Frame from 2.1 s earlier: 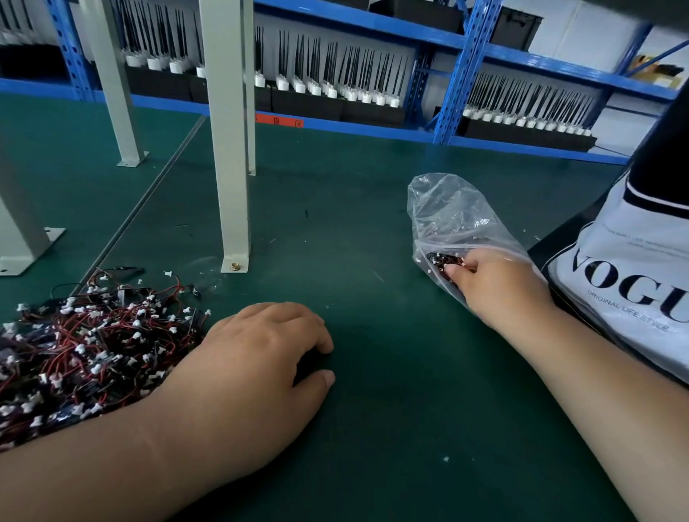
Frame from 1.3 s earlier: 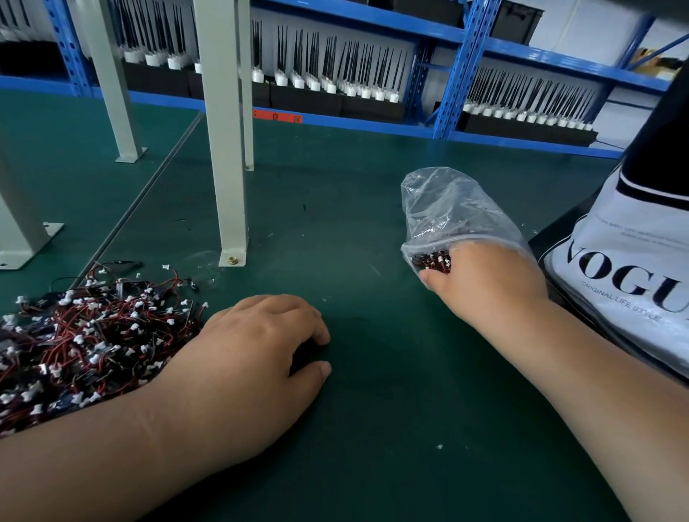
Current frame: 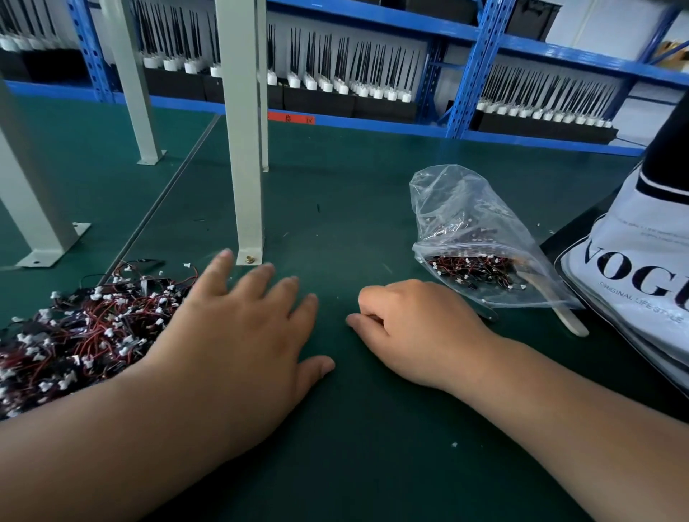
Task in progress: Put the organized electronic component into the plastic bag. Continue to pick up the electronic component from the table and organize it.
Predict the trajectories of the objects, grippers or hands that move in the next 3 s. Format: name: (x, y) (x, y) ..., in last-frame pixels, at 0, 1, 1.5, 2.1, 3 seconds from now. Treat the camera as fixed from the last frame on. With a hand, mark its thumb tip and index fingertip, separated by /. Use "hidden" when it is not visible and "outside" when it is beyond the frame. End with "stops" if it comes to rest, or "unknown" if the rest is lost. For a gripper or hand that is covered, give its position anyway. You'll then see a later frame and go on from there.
handful of red-wired components: hidden hidden hidden (262, 322) (276, 348)
left hand: (330, 348)/(299, 298) (272, 298)/(234, 281) (270, 299)/(230, 302) (302, 325)/(253, 298) (306, 317)/(279, 322)
right hand: (344, 314)/(385, 323) (348, 311)/(389, 325) (348, 313)/(386, 327) (345, 314)/(384, 327) (316, 356)/(314, 313)

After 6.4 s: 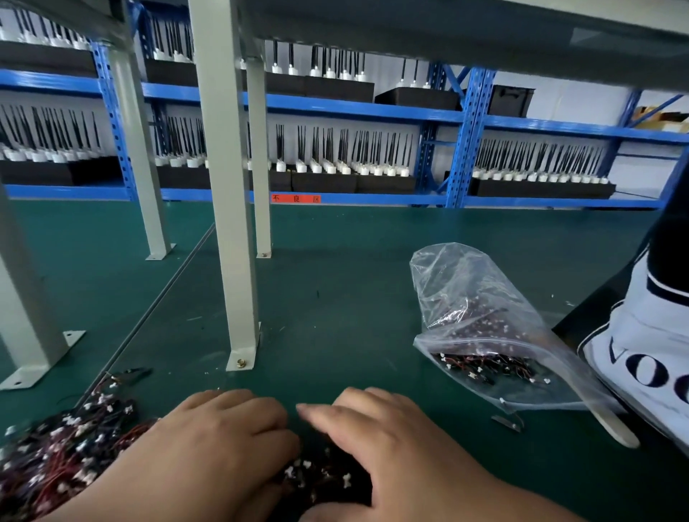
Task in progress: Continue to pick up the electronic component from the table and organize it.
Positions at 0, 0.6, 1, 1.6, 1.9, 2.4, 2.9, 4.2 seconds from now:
handful of red-wired components: (312, 476) (302, 460) (289, 474) (293, 488) (301, 505) (291, 488) stops
small cluster of wired components: hidden (333, 434) (347, 414) (363, 402) (368, 414) (361, 410) (356, 416) (366, 422)
black component with red wire and white plug: hidden hidden (355, 468) (360, 469) (361, 472) (380, 500) stops
left hand: (281, 483)/(285, 479) (295, 474)/(309, 458) (279, 494)/(313, 453) (285, 507)/(306, 470) (283, 520)/(330, 493) (300, 509)/(308, 484) (295, 488)/(317, 473) (310, 504)/(337, 440)
right hand: (295, 512)/(281, 400) (326, 445)/(348, 451) (347, 403)/(363, 434) (362, 384)/(373, 412) (368, 380)/(388, 409) (360, 374)/(372, 399) (358, 403)/(349, 400) (366, 390)/(366, 384)

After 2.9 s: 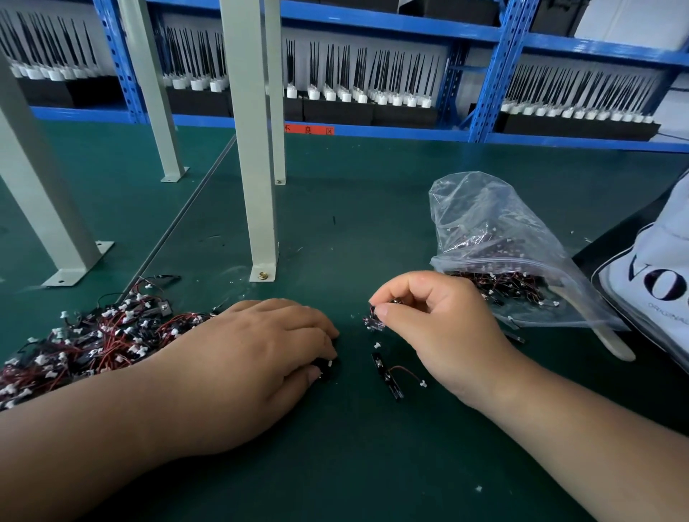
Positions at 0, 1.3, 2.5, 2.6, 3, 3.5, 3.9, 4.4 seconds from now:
handful of red-wired components: (321, 368) (320, 369) (310, 365) (307, 364) (309, 356) (307, 372) (311, 366) (320, 372)
small cluster of wired components: (375, 320) (383, 325) (377, 320) (375, 322) (371, 349) (391, 327) (379, 339) (375, 324)
black component with red wire and white plug: (397, 383) (397, 383) (397, 383) (397, 383) (386, 398) (347, 417) stops
left hand: (321, 369)/(338, 362) (336, 378)/(357, 338) (327, 378)/(319, 373) (325, 371)/(317, 367) (327, 371)/(340, 341) (334, 381)/(345, 363) (338, 385)/(348, 352) (345, 417)/(373, 349)
right hand: (376, 309)/(369, 305) (385, 299)/(386, 291) (387, 325)/(383, 318) (384, 327)/(375, 317) (366, 350)/(354, 340) (389, 298)/(389, 286) (379, 299)/(371, 285) (380, 288)/(388, 279)

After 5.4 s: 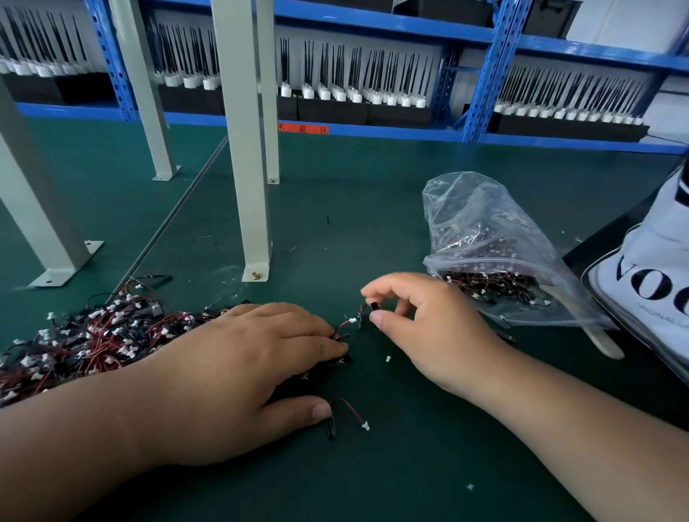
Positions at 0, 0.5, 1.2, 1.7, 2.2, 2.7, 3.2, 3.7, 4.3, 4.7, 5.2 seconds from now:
small cluster of wired components: (364, 319) (367, 318) (368, 317) (357, 316) (371, 304) stops
black component with red wire and white plug: (339, 332) (339, 332) (340, 317) (334, 310) (334, 310) (334, 310) (334, 310) (336, 294) (336, 290) (340, 296) (355, 290)
left hand: (335, 403)/(356, 342) (337, 403)/(357, 343) (335, 406)/(354, 324) (335, 403)/(353, 315) (336, 398)/(349, 321) (336, 399)/(351, 322) (332, 404)/(352, 320) (338, 404)/(348, 298) (334, 409)/(352, 290) (335, 415)/(358, 293) (338, 407)/(349, 293)
right hand: (372, 312)/(357, 296) (393, 324)/(372, 314) (400, 311)/(380, 303) (388, 324)/(345, 327) (400, 315)/(361, 277) (416, 325)/(396, 318) (423, 323)/(394, 317) (362, 322)/(349, 294) (364, 342)/(355, 330) (367, 320)/(355, 314) (378, 306)/(365, 291)

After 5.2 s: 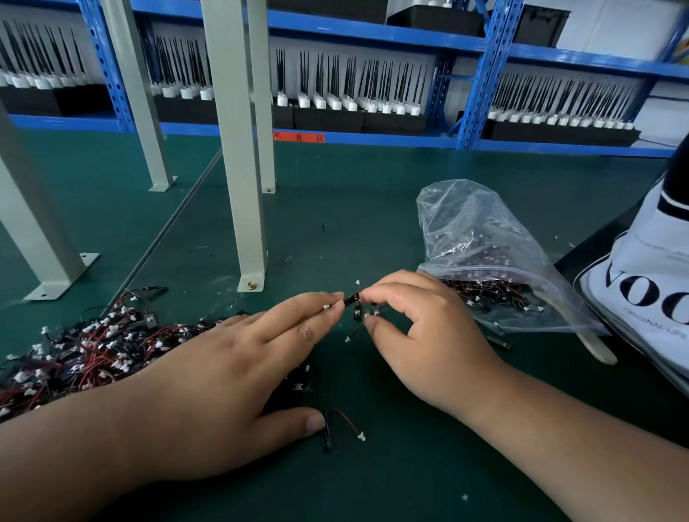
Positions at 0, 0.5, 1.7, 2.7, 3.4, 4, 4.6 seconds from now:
small cluster of wired components: (364, 312) (364, 312) (365, 313) (359, 311) (360, 311) (360, 305) (348, 306)
left hand: (331, 418)/(342, 303) (331, 412)/(332, 300) (332, 411)/(335, 304) (327, 417)/(337, 302) (325, 422)/(340, 300) (328, 421)/(347, 317) (322, 400)/(317, 372)
right hand: (372, 315)/(360, 301) (381, 307)/(368, 301) (393, 302)/(379, 298) (378, 314)/(363, 283) (363, 333)/(354, 310) (368, 318)/(357, 296) (369, 324)/(356, 286)

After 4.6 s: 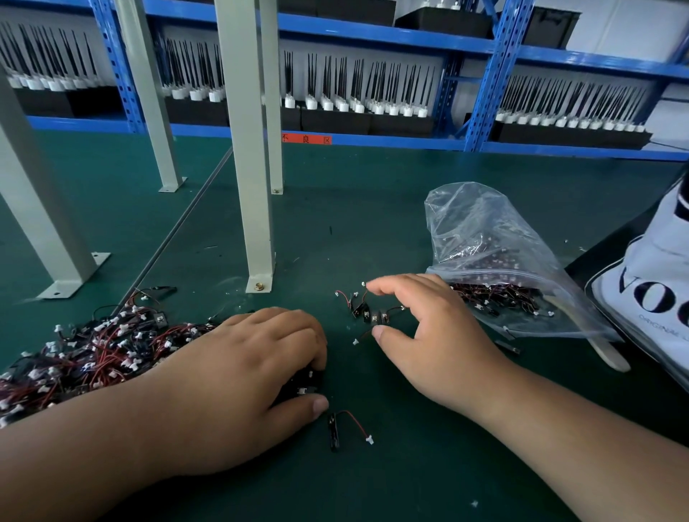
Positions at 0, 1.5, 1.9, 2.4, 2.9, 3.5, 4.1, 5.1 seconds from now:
handful of red-wired components: (304, 383) (309, 367) (307, 370) (300, 376) (293, 365) (285, 352) (288, 362) (295, 357)
left hand: (330, 402)/(325, 374) (318, 374)/(313, 375) (311, 375)/(310, 373) (314, 388)/(343, 349) (316, 395)/(363, 330) (312, 371)/(309, 333) (314, 365)/(306, 359) (306, 361)/(296, 357)
right hand: (377, 327)/(365, 289) (374, 352)/(387, 360) (392, 344)/(376, 329) (396, 335)/(408, 345) (353, 350)/(352, 324) (386, 323)/(388, 337) (385, 335)/(376, 323) (392, 351)/(363, 315)

